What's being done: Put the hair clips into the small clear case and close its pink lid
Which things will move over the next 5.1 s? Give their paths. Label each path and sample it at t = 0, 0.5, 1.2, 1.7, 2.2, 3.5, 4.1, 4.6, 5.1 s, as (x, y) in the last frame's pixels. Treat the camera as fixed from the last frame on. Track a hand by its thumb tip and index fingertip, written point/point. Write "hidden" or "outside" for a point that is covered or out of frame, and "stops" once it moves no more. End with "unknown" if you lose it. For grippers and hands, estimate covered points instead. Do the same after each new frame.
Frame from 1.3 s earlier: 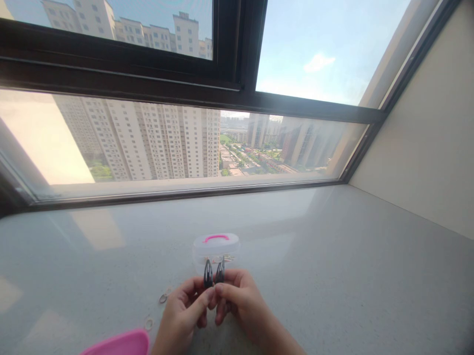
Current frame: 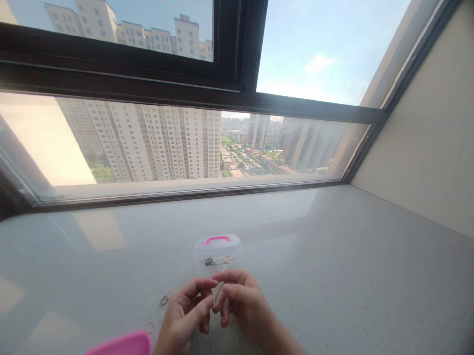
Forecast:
pink oval lid: (124, 346) (124, 346) (124, 346) (141, 330) (156, 316) (208, 288) (227, 260) (221, 268) (217, 264)
clear case with pink handle: (218, 256) (218, 256) (218, 256) (218, 256) (218, 261) (219, 261) (219, 261) (220, 276) (218, 273)
left hand: (215, 294)/(215, 287) (222, 297)/(222, 299) (135, 307)/(144, 298) unknown
right hand: (223, 289)/(212, 282) (224, 289)/(213, 281) (221, 286)/(216, 284) (241, 266)/(241, 256) (234, 273)/(234, 249) (230, 268)/(229, 259) (247, 252)/(244, 259) (243, 256)/(240, 257) (238, 258)/(234, 247)

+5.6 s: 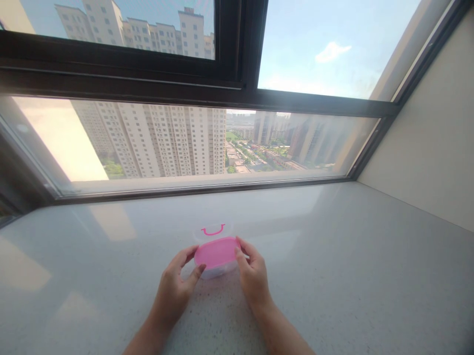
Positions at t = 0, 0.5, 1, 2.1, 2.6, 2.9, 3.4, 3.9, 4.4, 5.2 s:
left hand: (202, 262)/(200, 248) (204, 265)/(200, 248) (204, 264)/(202, 246) (200, 263)/(197, 248) (166, 261)/(164, 263) (176, 278)/(177, 276) (173, 270)/(173, 276) (170, 276)/(169, 278) (170, 274)/(169, 281) (175, 301)/(178, 305)
right hand: (238, 247)/(236, 237) (236, 250)/(232, 240) (236, 250)/(233, 237) (224, 258)/(232, 236) (233, 253)/(238, 237) (238, 249)/(240, 239) (242, 247)/(240, 239) stops

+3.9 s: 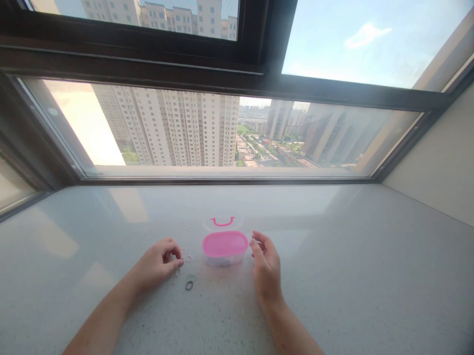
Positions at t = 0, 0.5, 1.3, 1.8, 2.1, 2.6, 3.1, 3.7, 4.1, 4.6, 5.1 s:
small dark hair tie: (189, 286) (189, 286) (189, 286) (189, 286) (189, 286) (189, 286) (188, 285) (190, 275) (193, 262) (241, 315) (231, 312)
left hand: (181, 259)/(180, 261) (181, 257)/(181, 264) (185, 282)/(189, 287) (185, 267)/(185, 271) (182, 273)/(185, 279) (184, 269)/(187, 277) (186, 279)/(188, 288) (185, 272)/(187, 277) (195, 261)/(192, 263) (242, 314)/(247, 309) (237, 313)/(236, 304)
right hand: (255, 240)/(253, 234) (256, 239)/(253, 235) (256, 239)/(254, 236) (256, 239)/(253, 236) (255, 239)/(253, 236) (255, 239)/(252, 237) (255, 239)/(251, 238) (257, 238)/(253, 238) (254, 239)/(254, 234) (256, 237)/(254, 233) (264, 247)/(261, 248)

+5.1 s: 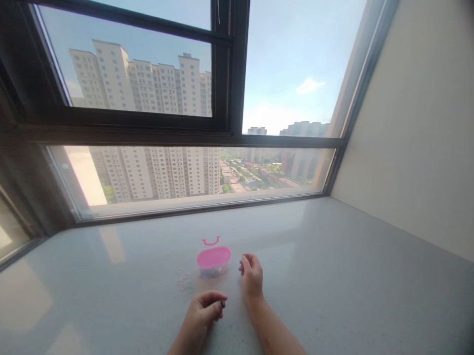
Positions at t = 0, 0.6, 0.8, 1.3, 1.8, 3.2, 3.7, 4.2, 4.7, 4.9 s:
small dark hair tie: hidden hidden hidden hidden (216, 273) (207, 275) (198, 278) (205, 272) (213, 269) (215, 268)
small dark hair tie: (222, 304) (221, 285) (218, 277) (216, 274) (218, 271) (225, 273) (227, 269) stops
left hand: (226, 303)/(225, 300) (223, 284)/(220, 282) (221, 277)/(219, 275) (217, 273)/(217, 273) (216, 272)/(217, 273) (206, 276)/(206, 280) (197, 281)/(197, 284) (204, 274)/(203, 277) (211, 270)/(213, 272) (212, 271)/(214, 272)
right hand: (244, 257)/(243, 258) (249, 254)/(248, 258) (250, 258)/(249, 261) (219, 280)/(217, 274) (220, 272)/(217, 276) (227, 272)/(226, 275) (230, 268)/(229, 270) (232, 266)/(230, 267) (228, 265)/(226, 267) (228, 265)/(225, 267)

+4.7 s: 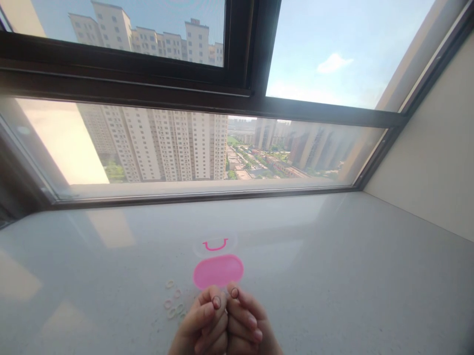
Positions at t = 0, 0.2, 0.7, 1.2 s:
small dark hair tie: (235, 293) (234, 294) (237, 291) (238, 302)
left hand: (213, 305)/(215, 308) (214, 303)/(218, 306) (214, 296)/(209, 315) (217, 301)/(212, 318)

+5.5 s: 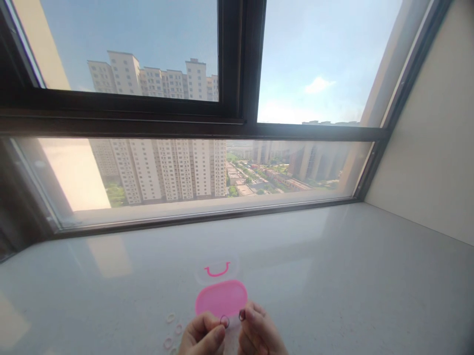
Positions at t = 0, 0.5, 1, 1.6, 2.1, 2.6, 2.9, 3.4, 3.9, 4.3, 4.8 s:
small dark hair tie: (242, 315) (242, 318) (242, 323) stops
right hand: (252, 309)/(245, 319) (250, 313)/(244, 323) (248, 318)/(245, 328) (246, 319)/(250, 337) (246, 319)/(252, 342) (246, 318)/(254, 347) (246, 319)/(256, 352) (246, 319)/(257, 354) (245, 320)/(256, 351) (245, 319)/(252, 342) (247, 320)/(254, 338)

